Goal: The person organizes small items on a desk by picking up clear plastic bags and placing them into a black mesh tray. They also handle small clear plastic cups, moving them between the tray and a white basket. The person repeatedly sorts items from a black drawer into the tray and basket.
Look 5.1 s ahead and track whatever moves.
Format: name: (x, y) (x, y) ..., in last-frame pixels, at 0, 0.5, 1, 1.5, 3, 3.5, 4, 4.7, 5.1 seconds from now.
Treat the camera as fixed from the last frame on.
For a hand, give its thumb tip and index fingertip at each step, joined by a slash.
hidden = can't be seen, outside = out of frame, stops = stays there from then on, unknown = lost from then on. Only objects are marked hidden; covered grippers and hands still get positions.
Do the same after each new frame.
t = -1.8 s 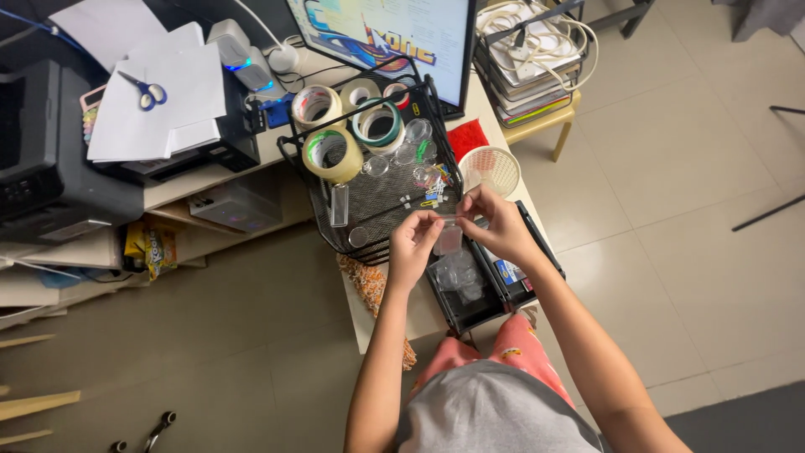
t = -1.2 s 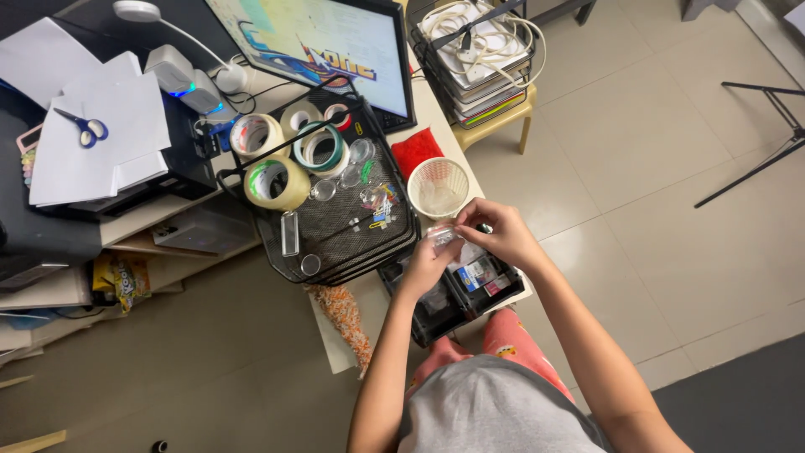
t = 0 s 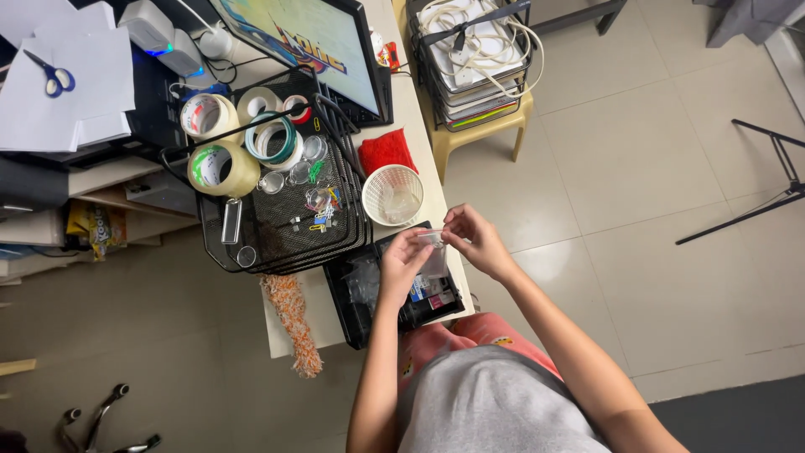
small clear zip bag: (431, 253) (427, 266) (417, 264) (394, 255) (401, 254) (413, 252) (417, 260) stops
left hand: (430, 247)/(425, 231) (427, 257)/(420, 239) (404, 263)/(400, 255) (387, 274)/(387, 270) (394, 267)/(399, 262) (405, 259)/(413, 251) (391, 246)/(395, 239) (394, 228)/(377, 212) (387, 219)/(390, 222)
right hand: (444, 236)/(445, 228) (434, 257)/(435, 244) (427, 254)/(429, 247) (411, 246)/(413, 242) (410, 285)/(404, 269) (422, 289)/(406, 273) (406, 207)/(397, 205) (402, 195)/(397, 193) (407, 192)/(406, 190)

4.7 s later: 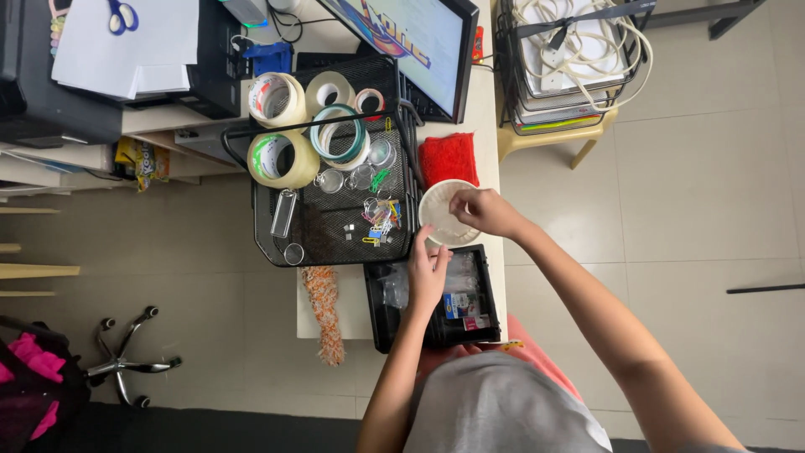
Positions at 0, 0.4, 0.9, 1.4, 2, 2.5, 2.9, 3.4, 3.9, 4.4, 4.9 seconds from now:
small clear zip bag: (448, 225) (447, 222) (446, 223) (445, 228) (421, 250) (364, 296) (304, 310) (283, 303) (271, 313) (276, 304) (272, 310)
left hand: (445, 248)/(430, 227) (438, 234)/(440, 237) (444, 235)/(429, 214) (453, 238)/(440, 217) (393, 263)/(395, 264) (369, 314)/(347, 297) (305, 314)/(300, 306) (284, 303)/(284, 300) (285, 334)/(248, 303) (288, 317)/(263, 295) (290, 311)/(265, 294)
right hand: (460, 214)/(456, 211) (467, 213)/(466, 209) (448, 210)/(445, 199) (463, 221)/(460, 219) (464, 276)/(458, 270) (369, 285)/(377, 286) (305, 307)/(333, 298) (277, 312)/(291, 300) (286, 299)/(293, 291) (289, 294)/(294, 289) (300, 227)/(293, 210)

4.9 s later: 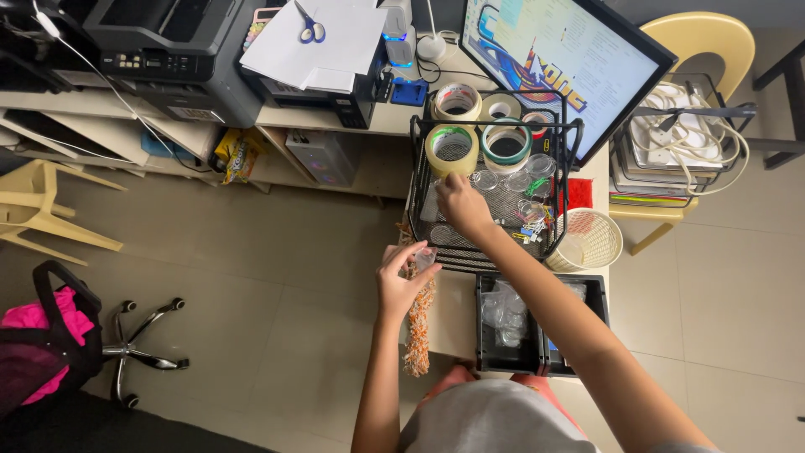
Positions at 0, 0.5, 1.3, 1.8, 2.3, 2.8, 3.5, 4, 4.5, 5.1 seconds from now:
small clear zip bag: (423, 259) (421, 261) (427, 257) (421, 255) (429, 238) (444, 233) (470, 226) (474, 225) (498, 241) (548, 245)
clear rectangular plastic piece: (431, 203) (427, 214) (421, 208) (415, 201) (454, 214) (473, 225) (473, 219) (474, 225) (497, 244) hidden
left hand: (437, 265)/(423, 242) (435, 266)/(422, 242) (439, 266)/(429, 243) (436, 260)/(423, 238) (445, 240)/(425, 219) (459, 237)/(442, 212) (482, 232)/(469, 203) (482, 230)/(476, 200) (486, 230)/(486, 225) (541, 233)/(540, 230)
right hand: (440, 202)/(438, 186) (441, 212)/(428, 190) (443, 206)/(434, 196) (431, 203)/(427, 195) (473, 216)/(473, 196) (493, 213)/(488, 207) (476, 215)/(484, 199) (488, 224)/(490, 219) (516, 236)/(520, 228) (567, 249)/(567, 235)

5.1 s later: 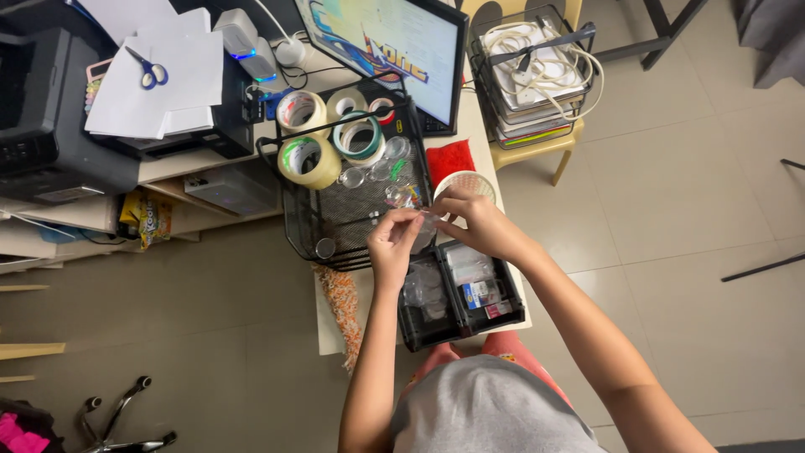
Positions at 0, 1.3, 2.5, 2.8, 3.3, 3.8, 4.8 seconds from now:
small clear zip bag: (425, 230) (508, 211) (505, 245) (496, 255) (496, 275) (482, 279) (478, 270)
left hand: (419, 220)/(417, 217) (487, 201)/(484, 198) (495, 236)/(482, 223) (494, 257)/(481, 238) (491, 272)/(479, 251) (484, 273)/(477, 271) (473, 260)/(482, 247)
right hand: (437, 230)/(433, 217) (530, 199)/(524, 194) (513, 232)/(509, 221) (501, 244)/(502, 241) (500, 266)/(496, 253) (492, 276)/(489, 270) (483, 267)/(483, 269)

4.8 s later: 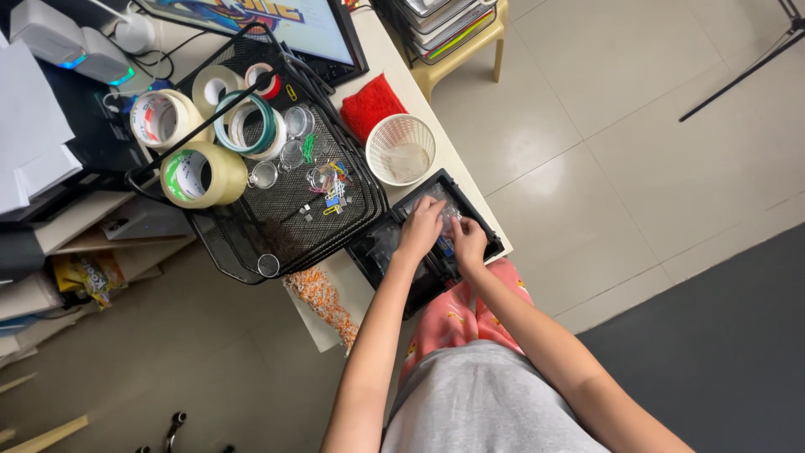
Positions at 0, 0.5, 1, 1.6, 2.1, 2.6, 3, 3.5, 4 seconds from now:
small clear zip bag: (448, 224) (445, 223) (447, 219) (431, 212) stops
small clear bag with plastic piece: hidden hidden hidden hidden hidden (385, 255) (393, 256) (436, 258) (464, 226)
left hand: (439, 217)/(443, 200) (444, 225)/(436, 208) (444, 227)/(439, 194) (408, 236)/(407, 230) (378, 260)/(376, 251) (383, 260)/(372, 250) (402, 257)/(384, 242) (431, 258)/(427, 253) (437, 226)/(436, 217)
right hand: (452, 216)/(453, 217) (448, 222)/(464, 218) (447, 231)/(458, 217) (435, 248)/(431, 239) (392, 239)/(391, 226) (391, 240)/(390, 239) (398, 271)/(387, 256) (440, 263)/(441, 248) (473, 227)/(483, 211)

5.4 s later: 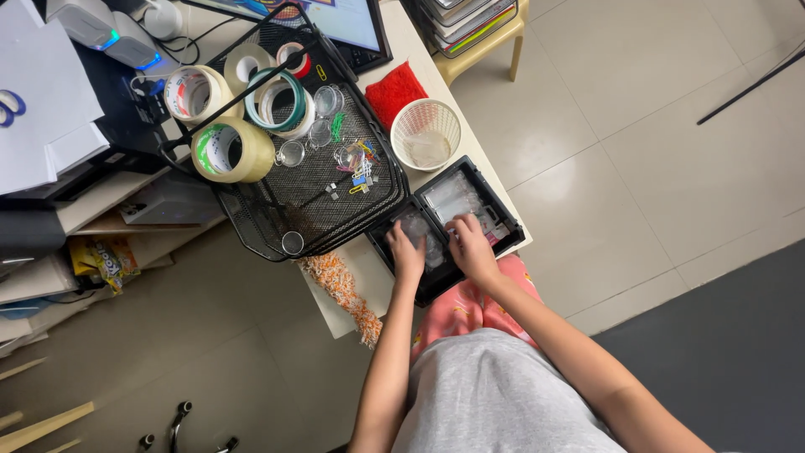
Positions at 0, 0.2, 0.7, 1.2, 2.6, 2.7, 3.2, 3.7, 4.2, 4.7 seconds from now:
small clear bag with round plastic piece: (415, 230) (415, 229) (427, 238) (452, 233) (463, 226) (461, 226) (460, 223) (456, 212) hidden hidden
small clear bag with plastic piece: hidden hidden hidden hidden (412, 227) (412, 227) (412, 228) (406, 226) (425, 230) (435, 226)
left hand: (423, 236)/(398, 218) (417, 232)/(399, 220) (417, 235)/(406, 220) (450, 229)/(442, 215) (422, 236)/(418, 235) (418, 239)/(409, 232) (415, 231)/(398, 224) (410, 232)/(406, 234) (421, 233)/(416, 230) (429, 234)/(416, 211)
right hand: (454, 235)/(449, 226) (441, 239)/(437, 232) (437, 241)/(437, 207) (458, 241)/(456, 219) (468, 228)/(476, 219) (468, 229)/(474, 223) (465, 242)/(458, 227) (452, 234)/(446, 221) (436, 229)/(436, 214) (446, 222)/(445, 212)

